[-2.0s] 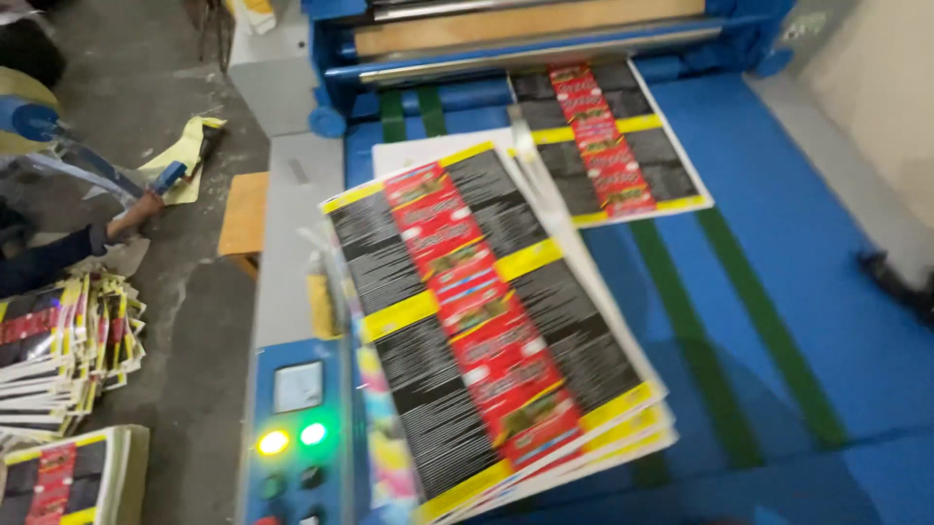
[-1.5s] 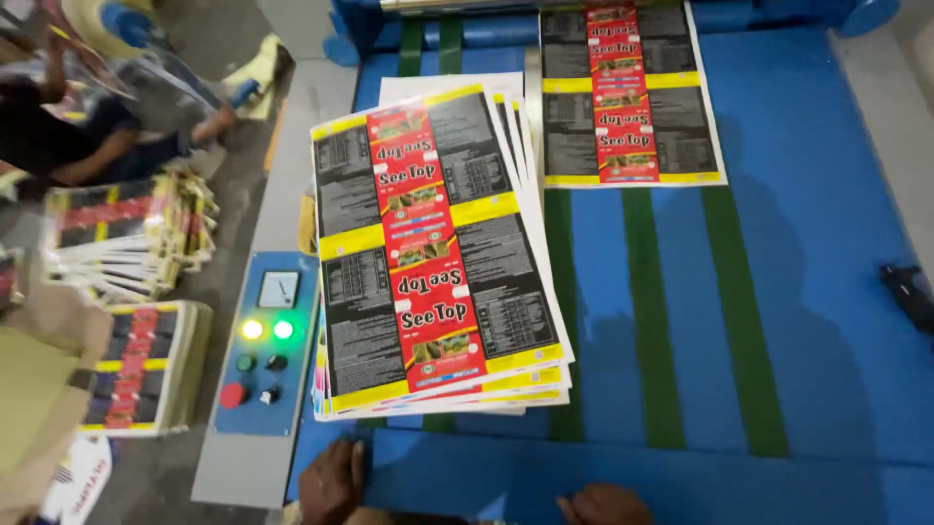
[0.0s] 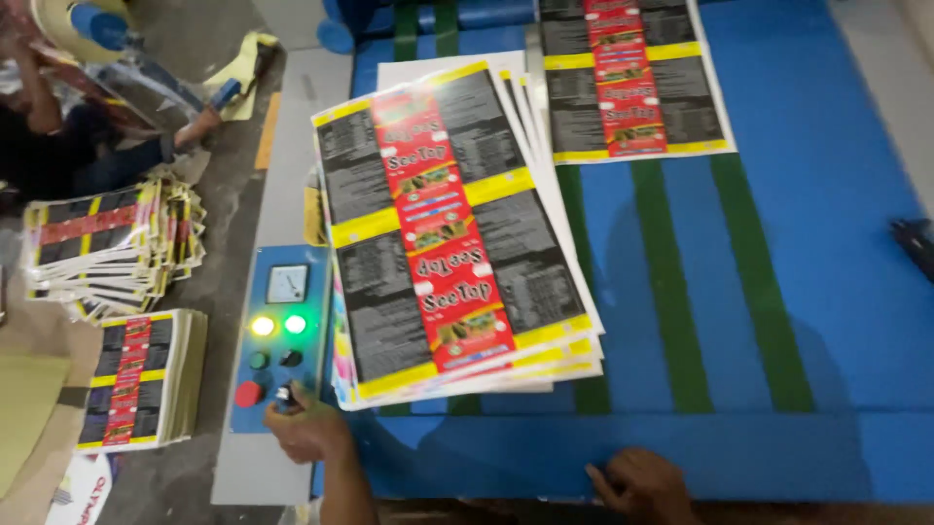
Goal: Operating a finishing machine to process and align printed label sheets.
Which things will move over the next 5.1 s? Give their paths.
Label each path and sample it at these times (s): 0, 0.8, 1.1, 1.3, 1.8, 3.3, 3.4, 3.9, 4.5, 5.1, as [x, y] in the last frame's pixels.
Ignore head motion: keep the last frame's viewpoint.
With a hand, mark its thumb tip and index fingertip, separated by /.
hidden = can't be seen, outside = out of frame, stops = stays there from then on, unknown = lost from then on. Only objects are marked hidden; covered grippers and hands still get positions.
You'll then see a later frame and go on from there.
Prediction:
printed SeeTop label sheet: [435, 216] [435, 216] [435, 216] [435, 216] [435, 216] [452, 256] [451, 273] [599, 281] [700, 137] [624, 56]
printed SeeTop label sheet: hidden hidden hidden hidden hidden hidden [506, 130] [506, 130] [455, 225] [428, 237]
left hand: [301, 376]/[285, 394] [295, 384]/[282, 392] [291, 391]/[284, 397] [291, 393]/[287, 400] [289, 392]/[283, 394] [524, 410]/[486, 343] [476, 407]/[480, 366] [587, 413]/[598, 379] [535, 392]/[495, 316] [478, 415]/[462, 359]
right hand: [591, 460]/[622, 473] [589, 462]/[620, 477] [589, 463]/[620, 478] [587, 466]/[618, 483] [585, 464]/[615, 480] [634, 369]/[637, 383] [640, 359]/[638, 368] [674, 336]/[651, 310] [737, 244]/[738, 231] [650, 137]/[653, 120]

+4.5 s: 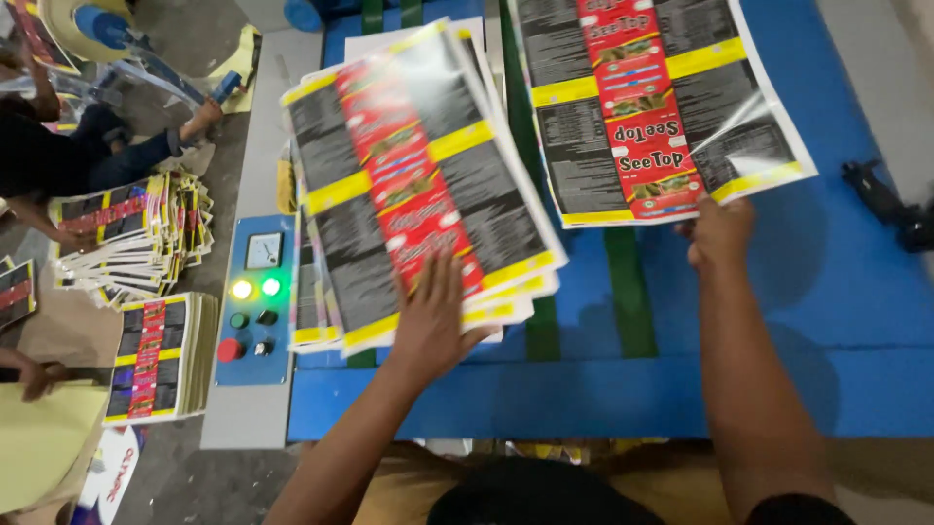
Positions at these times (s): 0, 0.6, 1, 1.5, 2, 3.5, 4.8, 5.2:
printed SeeTop label sheet: [635, 76] [572, 7] outside outside outside hidden hidden hidden
printed SeeTop label sheet: [406, 172] [377, 181] [389, 164] [581, 147] [605, 180] outside hidden hidden
printed SeeTop label sheet: hidden hidden [468, 268] [468, 268] [371, 188] [547, 193] [523, 50] [523, 50]
printed SeeTop label sheet: hidden hidden hidden hidden hidden [384, 197] [608, 190] [603, 159]
left hand: [493, 331]/[453, 262] [439, 353]/[423, 303] [384, 296]/[385, 264] [481, 320]/[455, 278] [398, 337]/[410, 310] [450, 360]/[413, 310] [384, 315]/[384, 296] [376, 314]/[378, 296]
right hand: [693, 189]/[694, 177] [614, 93]/[617, 76] [588, 204]/[592, 187] [677, 281]/[682, 275] [688, 287]/[698, 276] [691, 321]/[688, 321] [697, 303]/[694, 298] [684, 261]/[682, 256]

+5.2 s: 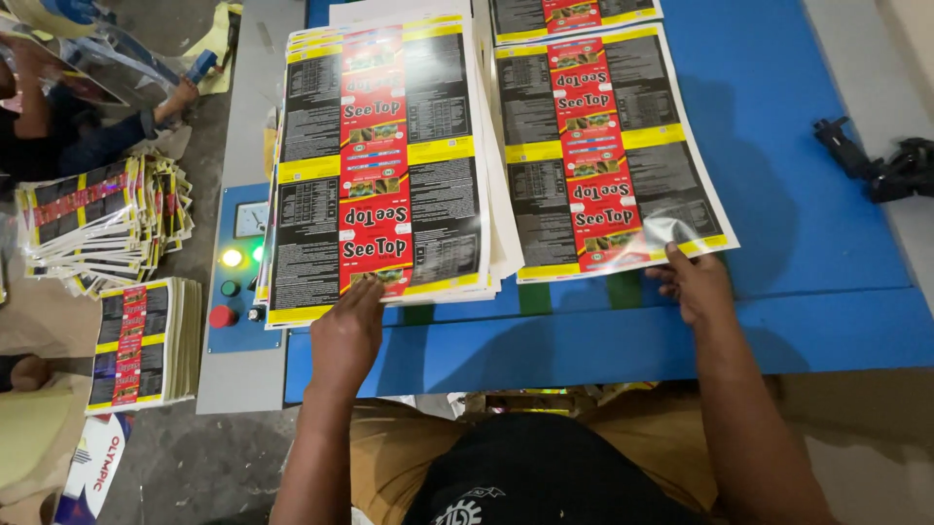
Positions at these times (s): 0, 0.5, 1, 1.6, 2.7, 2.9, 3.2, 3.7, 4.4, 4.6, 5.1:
printed SeeTop label sheet: [594, 149] [579, 55] [579, 55] [579, 55] [579, 55] hidden hidden hidden hidden hidden hidden
printed SeeTop label sheet: [375, 163] [410, 230] [437, 294] [585, 231] [617, 170] [618, 141] [597, 29] stops
printed SeeTop label sheet: hidden [284, 236] [284, 236] [284, 236] [284, 236] [399, 157] [386, 174] [478, 194] [627, 200] [633, 213] [602, 125]
printed SeeTop label sheet: hidden hidden hidden hidden hidden hidden hidden [315, 205] [315, 205] [380, 161] [378, 166]
left hand: [377, 302]/[379, 284] [480, 362]/[487, 329] [264, 308]/[249, 321] [270, 313]/[251, 320] [433, 307]/[420, 272] [414, 310]/[418, 281] [385, 307]/[381, 294] [515, 344]/[526, 312] [414, 309]/[411, 280] [397, 302]/[405, 287] [400, 318]/[404, 295]
right hand: [669, 246]/[667, 242] [547, 333]/[536, 327] [702, 344]/[700, 350] [741, 374]/[741, 369] [699, 271]/[691, 268] [685, 236]/[677, 234] [675, 270]/[680, 256] [565, 322]/[553, 301] [748, 342]/[744, 333] [747, 343]/[742, 333] [690, 221]/[684, 214]

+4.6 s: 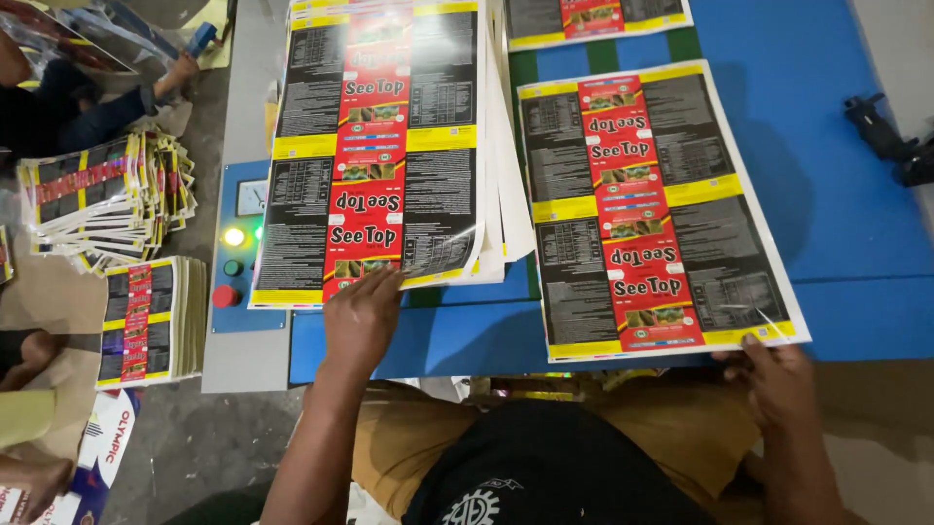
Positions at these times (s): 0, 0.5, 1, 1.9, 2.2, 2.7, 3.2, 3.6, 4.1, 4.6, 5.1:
printed SeeTop label sheet: [632, 203] [602, 109] [594, 39] [594, 39] [594, 39] [594, 39] [594, 39] hidden hidden hidden hidden
printed SeeTop label sheet: [371, 144] [367, 149] [377, 158] [640, 211] [618, 180] [602, 81] stops
printed SeeTop label sheet: hidden hidden [276, 220] [367, 149] [366, 150] [362, 155] [425, 210] [578, 198] [640, 227] [610, 151] [603, 53]
printed SeeTop label sheet: hidden hidden hidden hidden hidden hidden [293, 176] [293, 176] [364, 138] stops
left hand: [391, 289]/[399, 274] [393, 306]/[398, 282] [437, 308]/[446, 285] [393, 292]/[395, 275] [393, 291]/[396, 275] [381, 303]/[382, 283] [529, 341]/[531, 309] [436, 319]/[406, 271] [379, 285]/[380, 276] [380, 286]/[380, 274] [366, 286]/[364, 269]
right hand: [748, 337]/[743, 327] [695, 211]/[689, 204] [595, 286]/[592, 263] [759, 337]/[752, 328] [720, 292]/[712, 285] [693, 221]/[691, 212] [578, 305]/[568, 303] [728, 310]/[724, 299] [756, 347]/[756, 341] [707, 247]/[703, 237] [692, 220]/[692, 212]

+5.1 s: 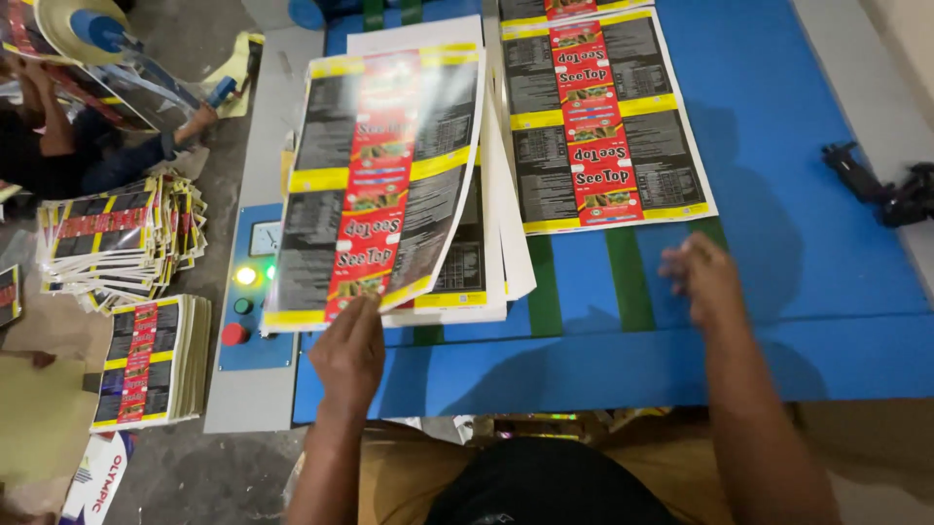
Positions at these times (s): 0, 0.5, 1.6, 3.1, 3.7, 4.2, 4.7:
printed SeeTop label sheet: [379, 175] [470, 212] [595, 163] [564, 86] [564, 86] [564, 86] hidden
printed SeeTop label sheet: hidden [318, 207] [375, 173] [629, 238] [593, 164] [562, 117] [562, 117]
printed SeeTop label sheet: hidden hidden hidden [376, 174] [376, 176] [427, 208] [582, 201]
left hand: [374, 309]/[374, 293] [537, 361]/[531, 329] [398, 309]/[399, 295] [402, 309]/[404, 288] [405, 320]/[404, 299] [492, 354]/[498, 324] [284, 318]/[277, 315]
right hand: [684, 247]/[683, 240] [608, 322]/[601, 325] [684, 255]/[678, 249] [773, 371]/[767, 359] [698, 257]/[695, 250] [576, 349]/[566, 317] [761, 353]/[755, 352]

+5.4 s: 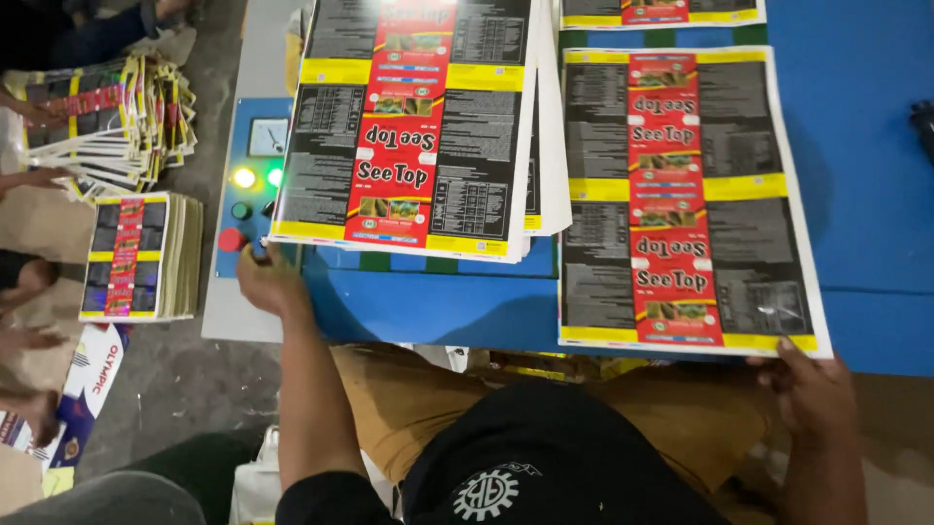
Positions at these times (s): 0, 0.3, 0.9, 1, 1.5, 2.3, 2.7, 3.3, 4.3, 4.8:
printed SeeTop label sheet: [667, 190] [656, 139] outside stops
left hand: [277, 245]/[259, 247] [339, 247]/[323, 239] [278, 269]/[274, 269] [249, 275]/[242, 276] [278, 256]/[238, 252] [282, 271]/[254, 259] [284, 271]/[256, 259] [280, 271]/[255, 258] [278, 278]/[254, 267] [274, 277]/[262, 271]
right hand: [782, 343]/[779, 331] [765, 274]/[760, 262] [754, 281]/[752, 265] [748, 289]/[743, 275] [738, 296]/[732, 285] [734, 303]/[730, 293] [736, 305]/[731, 295] [724, 295]/[730, 297] [730, 300]/[737, 305] unknown

